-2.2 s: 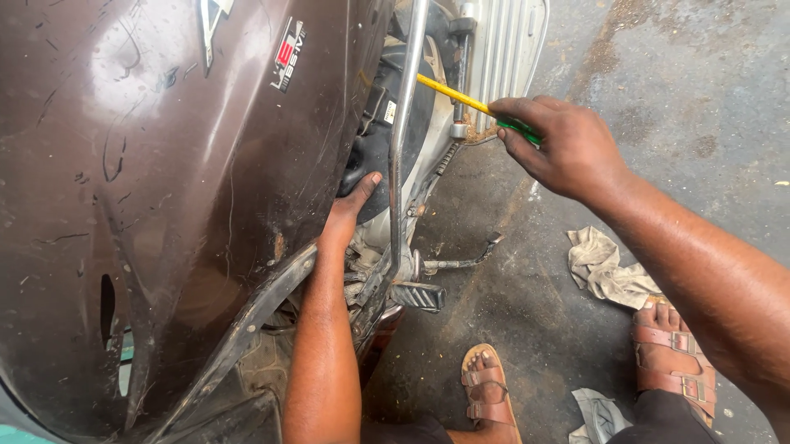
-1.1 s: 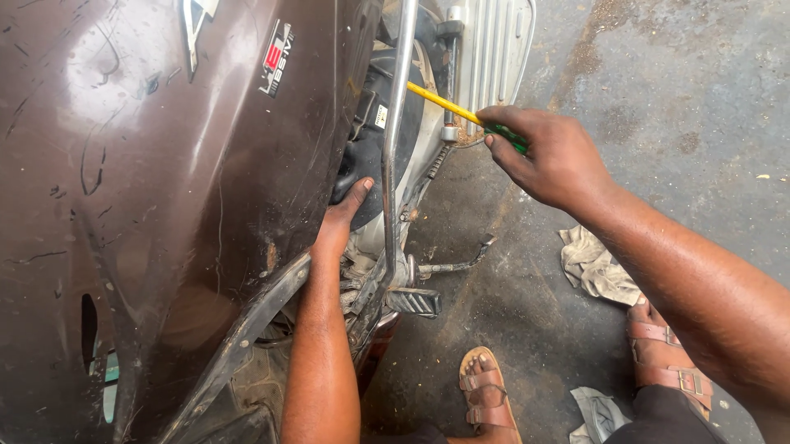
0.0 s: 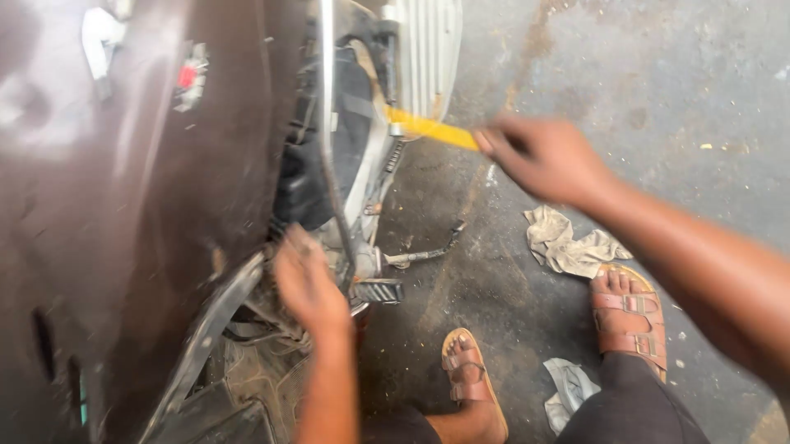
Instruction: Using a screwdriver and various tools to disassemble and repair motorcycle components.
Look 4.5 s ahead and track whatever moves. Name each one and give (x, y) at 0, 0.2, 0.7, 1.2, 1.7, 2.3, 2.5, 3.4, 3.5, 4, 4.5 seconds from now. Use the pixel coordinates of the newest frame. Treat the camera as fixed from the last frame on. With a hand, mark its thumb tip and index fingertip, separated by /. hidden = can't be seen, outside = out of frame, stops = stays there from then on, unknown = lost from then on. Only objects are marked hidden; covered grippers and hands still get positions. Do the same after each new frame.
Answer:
yellow screwdriver with green handle: (459, 137) (538, 227) (586, 258) (605, 274) (603, 257) (601, 244) (608, 247) (464, 168) (459, 170) (437, 161) (434, 147)
small dark screw: hidden hidden hidden (510, 235) (505, 222) (499, 205) (501, 208) (403, 166) (393, 162) (349, 142) (385, 130)
left hand: (314, 250)/(307, 238) (462, 297)/(469, 280) (499, 237)/(505, 230) (498, 240)/(502, 230) (503, 233)/(501, 229) (482, 211)/(482, 201) (486, 215)/(485, 205) (356, 144)/(366, 138) (351, 151)/(357, 147) (345, 147)/(341, 133) (423, 143)/(428, 138)
right hand: (479, 144)/(485, 143) (578, 242)/(569, 243) (639, 285)/(632, 263) (652, 296)/(649, 281) (655, 294)/(642, 259) (647, 273)/(634, 252) (647, 278)/(640, 255) (487, 185)/(487, 172) (481, 187)/(479, 174) (451, 179)/(449, 163) (463, 127)/(473, 132)

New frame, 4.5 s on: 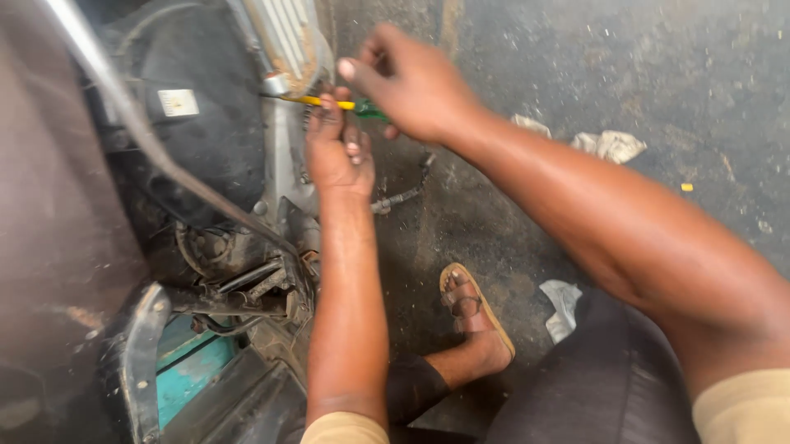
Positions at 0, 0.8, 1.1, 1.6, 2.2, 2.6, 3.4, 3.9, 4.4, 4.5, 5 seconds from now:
yellow screwdriver with green handle: (331, 104) (332, 104) (348, 97) (371, 85) (363, 76) (354, 74) (351, 86) (348, 95) (356, 89) stops
left hand: (323, 99)/(332, 89) (340, 97)/(345, 89) (346, 97)/(352, 81) (373, 81)/(377, 67) (375, 70)/(380, 55) (370, 64)/(383, 50) (366, 67)/(379, 53) (362, 80)/(374, 65) (370, 80)/(380, 65) (370, 81)/(380, 66) (360, 82)/(369, 67)
right hand: (344, 75)/(367, 74) (363, 142)/(352, 96) (393, 85)/(394, 114) (417, 68)/(437, 67) (380, 92)/(408, 69) (388, 103)/(388, 72) (356, 119)/(362, 80) (361, 120)/(367, 92) (368, 106)/(394, 91) (369, 87)/(400, 87) (382, 72)/(410, 113)

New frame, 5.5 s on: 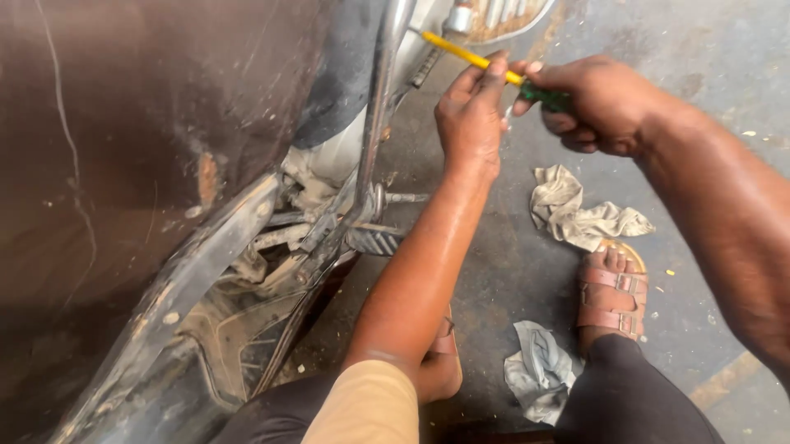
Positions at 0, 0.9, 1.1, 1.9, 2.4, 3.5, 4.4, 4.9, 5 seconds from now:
yellow screwdriver with green handle: (494, 69) (489, 72) (492, 70) (492, 75) (496, 66) (528, 66) (555, 227) (567, 218) (574, 214)
small dark screw: hidden hidden hidden hidden hidden hidden (479, 172) (478, 170) (466, 161)
left hand: (496, 64)/(503, 55) (498, 68)/(504, 60) (499, 67)/(505, 59) (494, 70)/(503, 68) (521, 223)/(524, 225) (527, 235)/(531, 223) (436, 160)/(436, 153) (436, 157)/(430, 150) (424, 149)/(422, 143)
right hand: (533, 68)/(522, 111) (516, 102)/(536, 82) (528, 73)/(523, 116) (527, 106)/(539, 87) (533, 80)/(529, 108) (561, 78)/(575, 82) (591, 269)/(588, 240) (597, 256)/(593, 227) (605, 256)/(596, 230)

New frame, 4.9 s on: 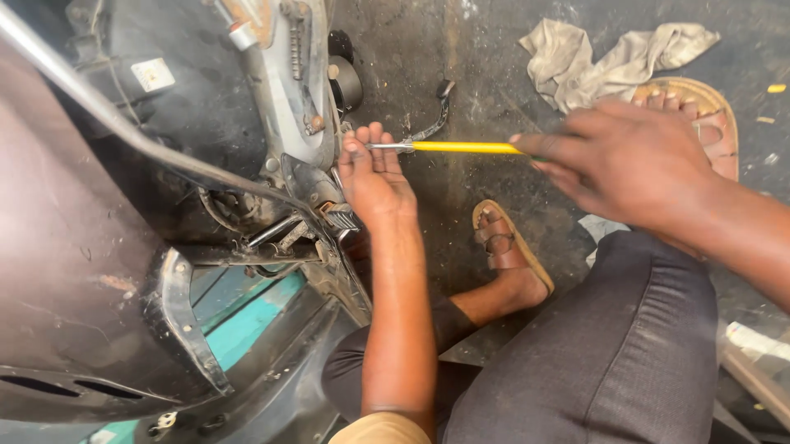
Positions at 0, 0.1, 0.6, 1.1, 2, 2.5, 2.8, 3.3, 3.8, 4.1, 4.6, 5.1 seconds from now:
yellow screwdriver with green handle: (479, 147) (472, 143) (395, 136) (367, 126) (357, 128) (364, 119) (372, 108) (358, 113) (378, 104) (374, 101) (379, 98) (394, 84)
small dark screw: (365, 146) (359, 139) (310, 129) (305, 126) (279, 107) (279, 107) (279, 107) (279, 107) hidden hidden hidden hidden
left hand: (351, 143)/(354, 136) (344, 140)/(349, 132) (304, 137)/(320, 116) (306, 125)/(302, 114) (346, 114)/(348, 102) (371, 105)/(363, 99) (368, 112)/(360, 83) (373, 97)/(375, 80) (383, 95)/(388, 79) (386, 93)/(386, 75) (384, 90)/(387, 71) (391, 85)/(396, 68)
right hand: (545, 173)/(522, 140) (547, 171)/(511, 148) (444, 159)/(425, 139) (406, 144)/(392, 127) (372, 172)/(375, 132) (388, 177)/(382, 132) (446, 101)/(468, 128) (350, 167)/(367, 116) (382, 137)/(401, 105) (377, 149)/(394, 100) (385, 135)/(401, 98) (420, 75)/(434, 118)

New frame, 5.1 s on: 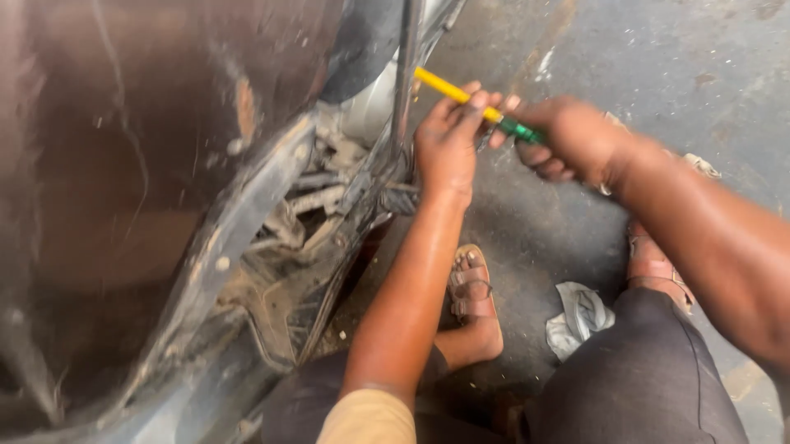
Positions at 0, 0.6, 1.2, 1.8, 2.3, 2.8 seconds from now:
yellow screwdriver with green handle: (475, 105) (470, 109) (470, 101) (485, 85) (476, 91) (459, 115)
left hand: (475, 105)/(473, 93) (471, 103)/(471, 93) (476, 92)/(475, 83) (491, 87)/(492, 77) (490, 85)/(491, 76) (479, 113)/(487, 113)
right hand: (512, 107)/(500, 148) (513, 105)/(515, 131) (493, 135)/(505, 104) (527, 79)/(520, 112) (498, 112)/(518, 96) (494, 111)/(497, 152)

